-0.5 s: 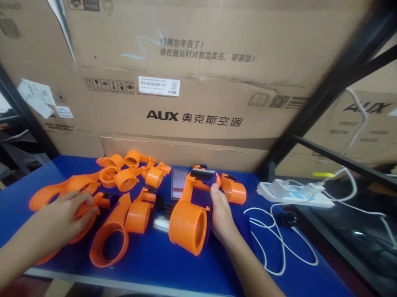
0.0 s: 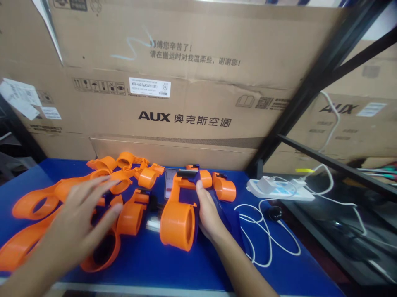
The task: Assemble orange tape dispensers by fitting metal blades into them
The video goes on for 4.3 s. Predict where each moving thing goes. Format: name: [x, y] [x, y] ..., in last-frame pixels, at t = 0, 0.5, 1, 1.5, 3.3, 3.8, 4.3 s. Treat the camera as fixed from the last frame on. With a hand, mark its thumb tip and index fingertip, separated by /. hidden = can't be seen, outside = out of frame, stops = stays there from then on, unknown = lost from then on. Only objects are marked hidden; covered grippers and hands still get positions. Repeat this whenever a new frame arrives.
orange tape dispenser: [179, 213] [189, 205] [179, 211] [173, 214] hidden [157, 211] hidden
blue plastic side cover: [198, 206] hidden hidden hidden [201, 212] [212, 214] hidden
black blade guard: [187, 173] [197, 172] [183, 175] [176, 177] hidden [163, 174] hidden
right hand: [198, 178]/[182, 178] [206, 173]/[189, 173] [195, 177]/[178, 179] [184, 190]/[183, 194] [208, 189]/[204, 185] [243, 209]/[244, 203] [197, 192]/[195, 178]

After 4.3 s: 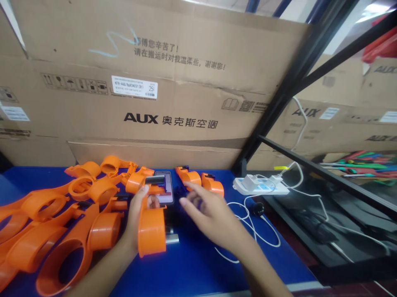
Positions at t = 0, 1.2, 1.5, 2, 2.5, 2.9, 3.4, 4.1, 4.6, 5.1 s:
black blade guard: hidden [160, 194] [160, 196] [160, 196] [151, 190] [153, 192] [154, 193] [155, 191] [160, 195] [155, 192]
small blue plastic clip: hidden [172, 195] [172, 197] [168, 192] [164, 188] [165, 190] [167, 191] [167, 195] hidden hidden
right hand: [186, 196]/[184, 182] [172, 204]/[169, 183] [175, 206]/[169, 184] [174, 205]/[169, 183] [171, 200]/[166, 183] [173, 201]/[168, 189] [172, 202]/[170, 192] [167, 204]/[167, 191] [175, 203]/[171, 202] [192, 182]/[189, 183]

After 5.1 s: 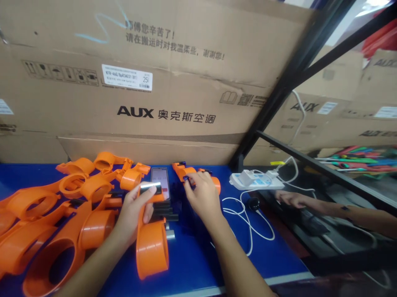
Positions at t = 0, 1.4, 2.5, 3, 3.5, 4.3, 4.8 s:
orange tape dispenser: [151, 237] [147, 227] [154, 232] [150, 230] [146, 229] [153, 242] [146, 236]
black blade guard: [150, 189] [138, 178] [156, 188] [168, 198] [161, 203] stops
metal blade: hidden hidden hidden hidden [149, 178] [161, 187] [183, 187]
left hand: [156, 186]/[152, 195] [144, 178]/[141, 192] [157, 185]/[158, 184] unknown
right hand: [188, 178]/[186, 179] [167, 181]/[165, 181] [163, 192]/[158, 184] [173, 197]/[172, 196] [171, 191]/[169, 194] [169, 187]/[169, 191] [190, 186]/[190, 191]

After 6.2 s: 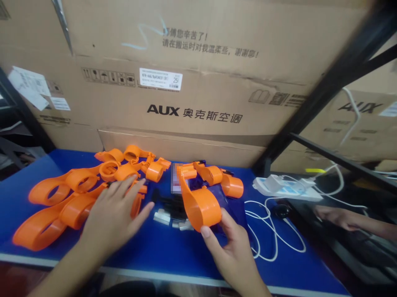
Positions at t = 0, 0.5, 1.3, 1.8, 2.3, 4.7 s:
orange tape dispenser: [198, 200] [175, 208] [149, 204] [136, 203] stops
orange tape dispenser: [134, 203] [123, 198] [142, 199] [185, 186] [186, 201] [171, 208]
blue plastic side cover: hidden hidden [159, 182] [192, 178] [193, 201] [220, 210]
black blade guard: [142, 195] [140, 178] [169, 158] [194, 158] [186, 167] [176, 172]
left hand: [149, 206]/[147, 181] [129, 199]/[128, 181] [150, 208]/[144, 191] [190, 202]/[188, 181] unknown
right hand: [202, 222]/[202, 217] [175, 223]/[177, 224] [157, 214]/[155, 195] [197, 172]/[195, 180] [193, 178]/[196, 189] [253, 194]/[251, 201]

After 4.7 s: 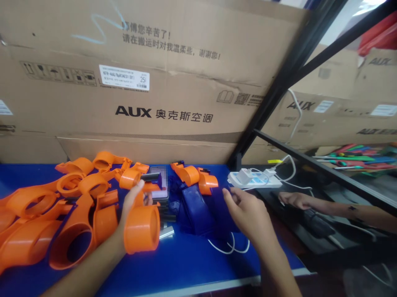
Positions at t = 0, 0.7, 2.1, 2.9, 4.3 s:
orange tape dispenser: [142, 219] [149, 222] [155, 226] [153, 232] [153, 231]
black blade guard: [150, 177] [155, 179] hidden [147, 186] [154, 188]
left hand: [146, 180]/[147, 186] [152, 184]/[153, 186] [153, 182]/[148, 204] [155, 182]/[153, 201] [161, 186]/[158, 192]
right hand: [224, 189]/[224, 196] [166, 195]/[167, 176] [165, 197]/[160, 182] [164, 197]/[162, 186] [184, 173]/[182, 172]

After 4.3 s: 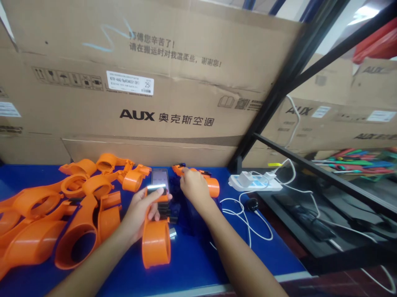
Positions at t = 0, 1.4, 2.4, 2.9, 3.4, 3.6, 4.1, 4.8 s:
orange tape dispenser: [156, 233] [146, 229] [141, 229] [150, 229] [153, 216] [153, 211] [125, 229] [111, 228]
orange tape dispenser: [78, 237] [78, 237] [78, 237] [78, 237] [78, 237] [78, 237] [80, 222] [71, 213]
black blade guard: [156, 190] [160, 201] [160, 203] hidden hidden hidden hidden hidden
metal blade: hidden [146, 180] [177, 194] [171, 229] [160, 236] [154, 239] hidden hidden
left hand: [164, 188]/[160, 194] [140, 176]/[154, 188] stops
right hand: [185, 176]/[183, 174] [167, 198]/[165, 199] [185, 193]/[184, 197] [173, 243]/[166, 222] [161, 232]/[165, 197] [162, 215]/[164, 198] [130, 234]/[132, 239] [116, 234]/[110, 237]

